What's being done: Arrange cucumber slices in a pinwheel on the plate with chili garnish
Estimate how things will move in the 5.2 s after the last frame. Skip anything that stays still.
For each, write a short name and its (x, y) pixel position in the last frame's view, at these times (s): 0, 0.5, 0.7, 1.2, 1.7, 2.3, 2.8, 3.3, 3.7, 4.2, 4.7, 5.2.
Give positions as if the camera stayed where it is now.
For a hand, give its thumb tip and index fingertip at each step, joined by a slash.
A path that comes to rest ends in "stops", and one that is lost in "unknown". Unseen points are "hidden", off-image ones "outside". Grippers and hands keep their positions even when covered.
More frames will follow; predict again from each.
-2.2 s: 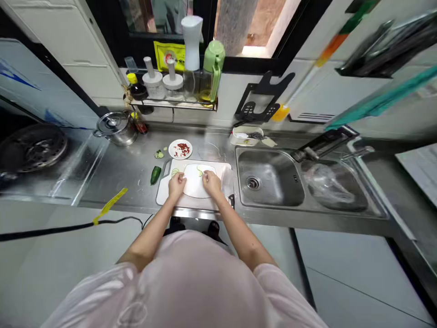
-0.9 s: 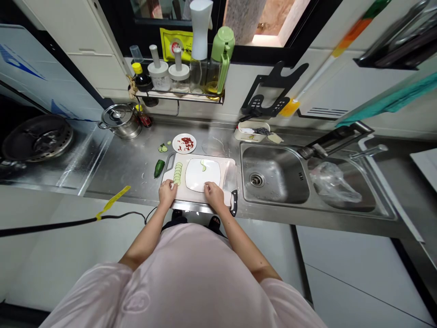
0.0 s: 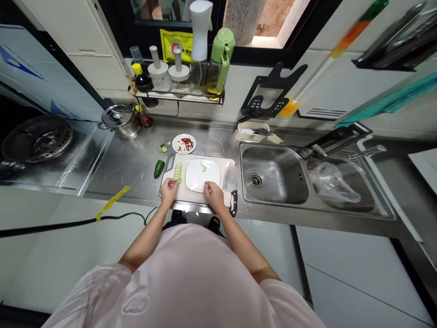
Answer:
thin cucumber slice: (178, 180) (194, 171) (195, 171) (198, 170) (197, 168) (196, 162) (196, 161) (196, 159) (199, 161) stops
left hand: (177, 182)/(175, 182) (192, 171)/(188, 169) (194, 171)/(191, 168) (192, 167)/(193, 171) (197, 165)/(197, 163) (198, 167)/(194, 156) (199, 166)/(195, 155) (199, 164)/(197, 153) (201, 162)/(196, 156) (201, 166)/(199, 163) stops
right hand: (206, 186)/(204, 183) (200, 169)/(199, 166) (198, 169)/(196, 168) (201, 167)/(200, 170) (201, 168)/(200, 170) (200, 167)/(201, 169) (201, 165)/(201, 169) (202, 164)/(202, 166) (204, 163)/(204, 164) stops

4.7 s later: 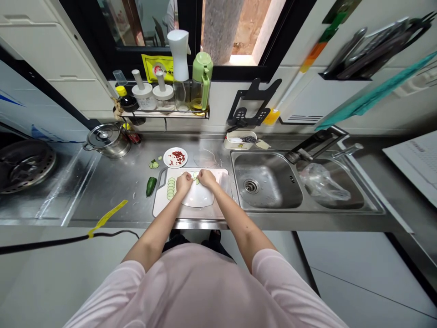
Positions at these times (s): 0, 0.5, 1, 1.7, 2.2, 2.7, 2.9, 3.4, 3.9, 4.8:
left hand: (190, 180)/(191, 177) (191, 179)/(192, 175) (193, 184)/(197, 179) (193, 184)/(197, 179) (194, 183)/(197, 179) (194, 183)/(196, 181) (194, 183)/(197, 181) (193, 183)/(197, 181) (191, 181)/(196, 177) (179, 195)/(181, 191)
right hand: (200, 176)/(199, 177) (199, 176)/(200, 175) (199, 176)/(201, 173) (201, 176)/(204, 174) (202, 177)/(204, 177) (206, 185)/(206, 186) (208, 188)/(208, 188) (212, 192)/(212, 193) (208, 192)/(208, 193) (203, 196)/(203, 197)

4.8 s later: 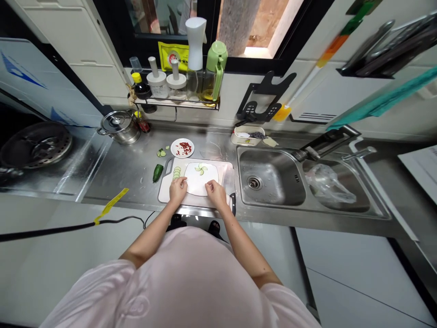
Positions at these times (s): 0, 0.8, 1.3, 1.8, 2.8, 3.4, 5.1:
thin cucumber slice: hidden (174, 185) (188, 180) (204, 167) (206, 168) (209, 168) (210, 176)
left hand: (184, 182)/(187, 179) (174, 186)/(172, 186) (188, 180)/(184, 179) (203, 167)/(201, 164) (203, 162)/(203, 162) (210, 167)/(206, 159) (208, 177)/(210, 172)
right hand: (207, 185)/(207, 186) (205, 188)/(205, 190) (205, 184)/(204, 185) (209, 166)/(208, 163) (210, 163)/(210, 166) (211, 168)/(211, 171) (214, 179)/(213, 180)

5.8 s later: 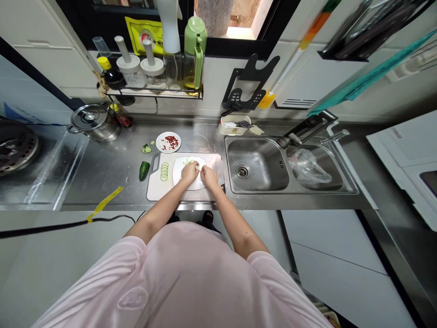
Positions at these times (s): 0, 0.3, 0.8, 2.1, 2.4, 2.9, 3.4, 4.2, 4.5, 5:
left hand: (197, 170)/(199, 166) (198, 170)/(199, 167) (199, 170)/(199, 167) (197, 170)/(199, 167) (197, 170)/(199, 166) (198, 175)/(201, 173) (194, 175)/(198, 171) (162, 180)/(160, 178) stops
right hand: (202, 172)/(202, 171) (202, 173)/(201, 173) (202, 173)/(201, 173) (201, 174)/(200, 173) (204, 173)/(203, 170) (208, 171)/(207, 168) (212, 169)/(210, 164) (212, 175)/(209, 171) stops

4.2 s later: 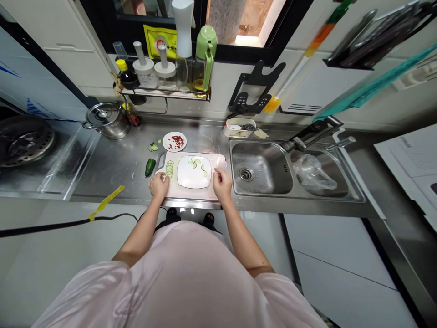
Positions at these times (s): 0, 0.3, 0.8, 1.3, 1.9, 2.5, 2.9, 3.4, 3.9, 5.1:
thin cucumber slice: (168, 175) (168, 175) (168, 175) (177, 171) (192, 163) (194, 162) (193, 163) (192, 159) (191, 159) (203, 169)
right hand: (216, 174)/(214, 170) (216, 174)/(213, 171) (215, 174)/(213, 171) (214, 172)/(212, 169) (199, 162)/(197, 160) (197, 158)/(197, 162) (197, 159)/(197, 162) (197, 160)/(197, 163) (197, 162)/(197, 164) (206, 170)/(208, 169)

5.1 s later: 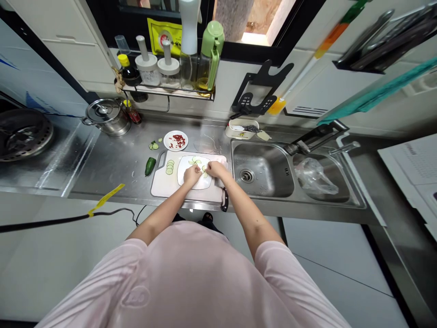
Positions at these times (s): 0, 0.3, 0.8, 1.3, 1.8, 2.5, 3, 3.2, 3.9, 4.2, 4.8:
left hand: (200, 173)/(200, 171) (200, 172)/(201, 170) (202, 176)/(206, 173) (202, 175)/(205, 173) (202, 174)/(204, 173) (203, 174)/(204, 174) (204, 174)/(204, 175) (203, 174)/(205, 174) (187, 174)/(190, 171) (165, 176)/(167, 172) (168, 172)/(165, 171)
right hand: (207, 170)/(209, 170) (207, 170)/(208, 168) (208, 169)/(209, 167) (210, 170)/(210, 168) (213, 170)/(210, 169) (213, 170)/(210, 170) (212, 172)/(210, 170) (210, 170)/(210, 170) (210, 176)/(207, 175) (211, 180)/(209, 179) (210, 182)/(208, 181)

